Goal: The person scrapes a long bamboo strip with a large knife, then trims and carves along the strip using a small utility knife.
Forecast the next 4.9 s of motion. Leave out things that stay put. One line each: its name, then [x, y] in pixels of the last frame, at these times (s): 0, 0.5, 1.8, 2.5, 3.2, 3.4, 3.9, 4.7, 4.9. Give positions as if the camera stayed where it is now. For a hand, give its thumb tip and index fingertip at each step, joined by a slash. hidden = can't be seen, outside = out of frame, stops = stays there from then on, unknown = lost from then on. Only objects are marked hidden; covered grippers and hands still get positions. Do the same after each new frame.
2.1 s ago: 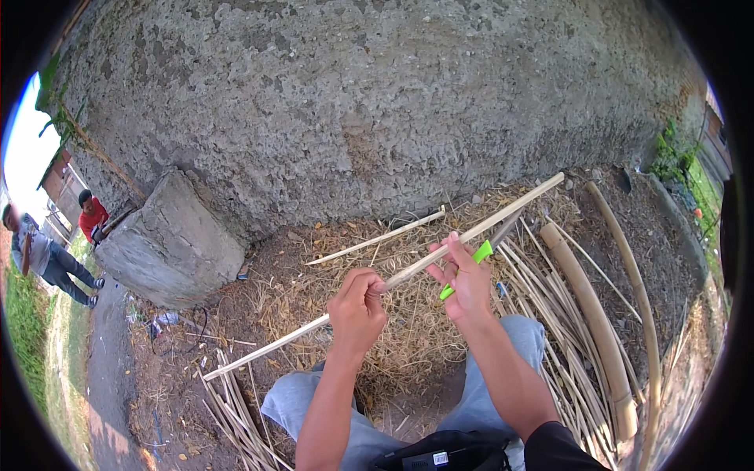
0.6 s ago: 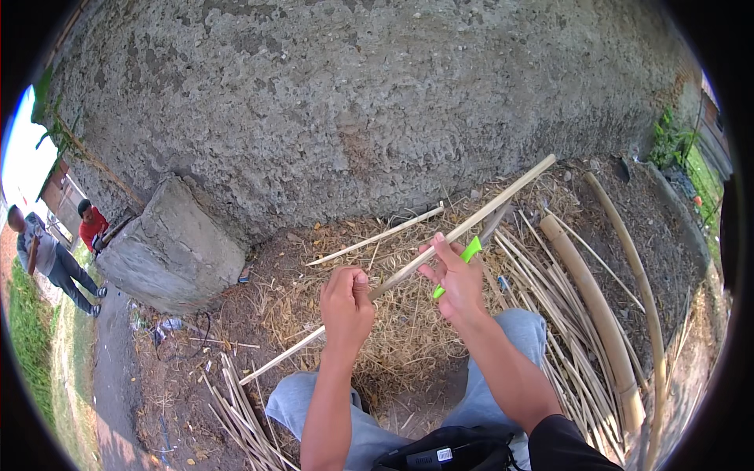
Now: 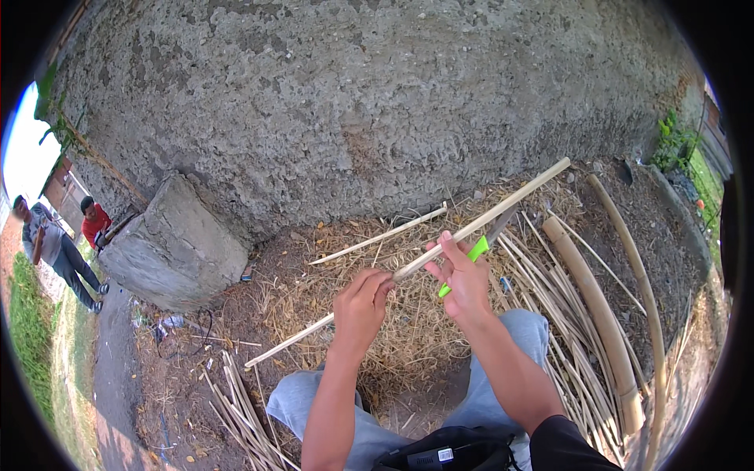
left hand: [389, 284]/[388, 276] [379, 290]/[385, 284] [386, 285]/[386, 279] [365, 274]/[362, 276] [387, 288]/[380, 273] [377, 283]/[378, 272] [373, 281]/[376, 277] [383, 289]/[373, 276] [377, 286]/[371, 275]

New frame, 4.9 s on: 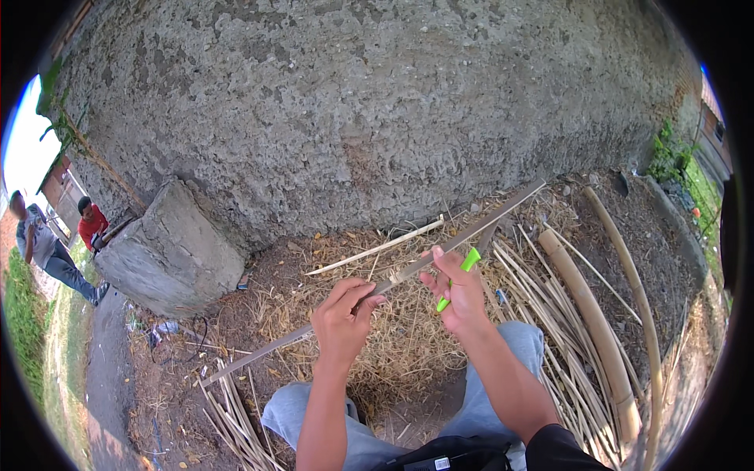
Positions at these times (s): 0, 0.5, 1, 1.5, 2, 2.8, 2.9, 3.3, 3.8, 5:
long flat bamboo strip: [396, 279] [395, 288] [394, 293] [394, 287] [393, 290] [394, 264] [395, 262] [385, 265] [381, 267] [392, 280]
green-handled knife: [474, 254] [474, 258] [481, 258] [484, 259] [484, 259] [532, 227] [526, 227] [465, 246] [444, 254] [431, 271]
left hand: [376, 298]/[370, 288] [380, 297]/[377, 292] [361, 290]/[360, 291] [372, 297]/[359, 289] [361, 294]/[357, 293] [362, 301]/[355, 292] [360, 302]/[353, 295] [359, 300]/[356, 304] [356, 302]/[354, 308] [352, 309]/[354, 335]
right hand: [441, 247]/[434, 259] [437, 250]/[437, 261] [449, 246]/[448, 260] [455, 244]/[453, 259] [456, 243]/[453, 259] [508, 219]/[502, 223] [498, 228]/[495, 229] [451, 257]/[460, 251] [441, 265]/[448, 261] [431, 278]/[437, 269]

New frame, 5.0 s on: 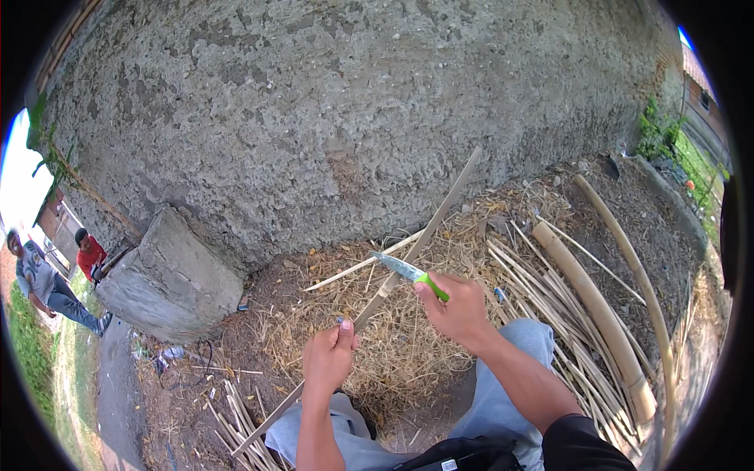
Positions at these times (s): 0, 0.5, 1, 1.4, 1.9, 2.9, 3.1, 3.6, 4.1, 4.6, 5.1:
long flat bamboo strip: [384, 291] [378, 299] [381, 294] [382, 290] [376, 294] [351, 394] [356, 397] [363, 386] [366, 389] [369, 391] [372, 403]
green-handled knife: [421, 278] [412, 288] [435, 271] [427, 277] [409, 297] [416, 330] [387, 381] [393, 366] [385, 381] [394, 359] [419, 310]
left hand: [346, 322]/[352, 347] [342, 331]/[346, 356] [352, 329]/[348, 341] [357, 325]/[349, 321] [354, 334]/[339, 330] [348, 438]/[340, 431] [345, 432]/[341, 429] [352, 424]/[355, 432] [356, 424]/[362, 427] [359, 426]/[367, 433] [358, 439]/[368, 446]
right hand: [421, 285]/[427, 276] [415, 296]/[420, 286] [437, 275]/[440, 283] [437, 277]/[429, 299] [415, 301]/[420, 290] [414, 343]/[421, 345] [392, 387]/[396, 378] [396, 376]/[405, 365] [391, 374]/[399, 363] [397, 365]/[405, 357] [411, 335]/[418, 330]

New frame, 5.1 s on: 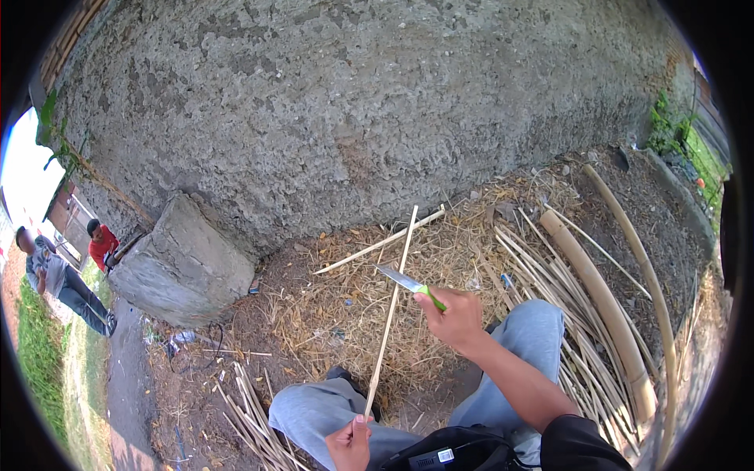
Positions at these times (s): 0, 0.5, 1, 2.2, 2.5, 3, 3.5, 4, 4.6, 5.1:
long flat bamboo strip: [375, 382] [373, 391] [369, 392] [371, 391] [369, 385] [371, 383] [379, 388] [371, 387] [372, 391] [354, 405]
green-handled knife: [422, 290] [430, 275] [455, 258] [392, 378] [404, 342] [394, 362] [424, 293] [407, 319] [435, 266] [439, 260]
left hand: [359, 417]/[369, 424] [358, 428]/[363, 437] [357, 425]/[363, 435] [359, 420]/[367, 431] [359, 420]/[366, 427] [360, 418]/[368, 423] [366, 418]/[370, 426] [362, 418]/[367, 424] [358, 423]/[364, 433] [336, 437]/[344, 449]
right hand: [413, 314]/[420, 309] [427, 284]/[434, 287] [453, 266]/[454, 277] [399, 376]/[405, 367] [410, 340]/[416, 333] [400, 357]/[406, 351] [417, 315]/[423, 316] [413, 314]/[421, 314] [426, 282]/[430, 283] [442, 263]/[449, 282]

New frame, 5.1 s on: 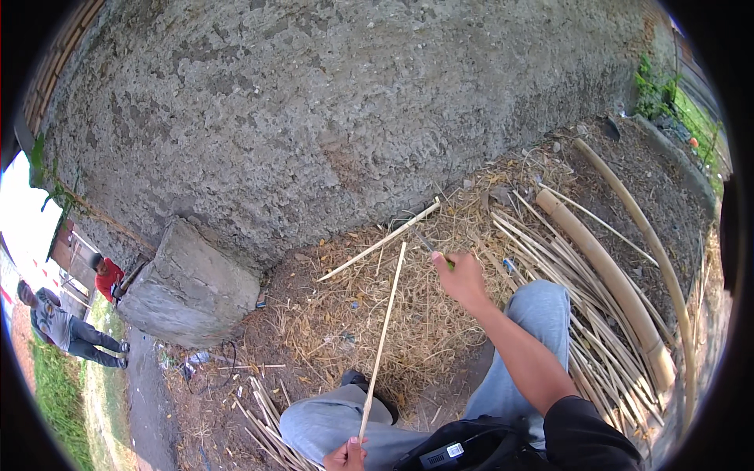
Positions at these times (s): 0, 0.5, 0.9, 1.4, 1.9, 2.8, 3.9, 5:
long flat bamboo strip: [368, 406] [355, 386] [372, 379] [394, 387] [396, 380] [401, 381] stops
green-handled knife: [435, 253] [436, 270] [402, 363] [434, 326] [418, 362] [423, 364] [428, 361] [427, 341]
left hand: [352, 439]/[362, 450] [350, 427]/[351, 425] [366, 405]/[373, 405] [384, 407]/[394, 410] [387, 400]/[399, 401] [390, 400]/[401, 416] [396, 403]/[408, 402] [396, 403]/[408, 403]
right hand: [438, 256]/[448, 274] [440, 271]/[430, 283] [409, 367]/[410, 356] [435, 344]/[441, 334] [424, 372]/[428, 359] [429, 372]/[433, 359] [433, 368]/[433, 356] [432, 350]/[433, 338]

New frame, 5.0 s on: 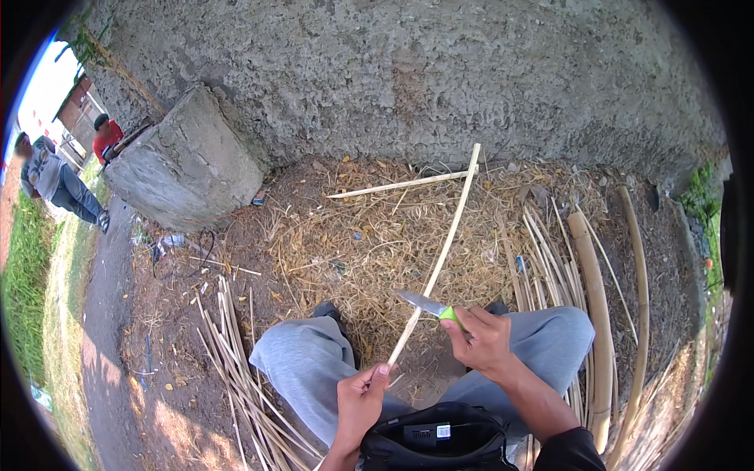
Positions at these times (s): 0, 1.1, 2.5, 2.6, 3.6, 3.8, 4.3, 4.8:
long flat bamboo strip: [397, 351] [369, 364] [360, 388] [352, 389] [353, 381] [353, 379] [362, 380] [358, 382]
green-handled knife: [444, 312] [424, 315] [464, 242] [442, 267] [470, 255] [442, 286] [477, 240] [474, 247]
left hand: [385, 367]/[395, 369] [354, 397]/[360, 397] [333, 418]/[333, 437] [329, 418]/[328, 436] [326, 414]/[326, 428] [327, 409]/[332, 424] stops
right hand: [445, 323]/[452, 312] [433, 315]/[439, 303] [457, 262]/[463, 258] [444, 275]/[448, 264] [471, 266]/[470, 268] [447, 292]/[448, 284] [472, 258]/[476, 255] [472, 263]/[479, 265]

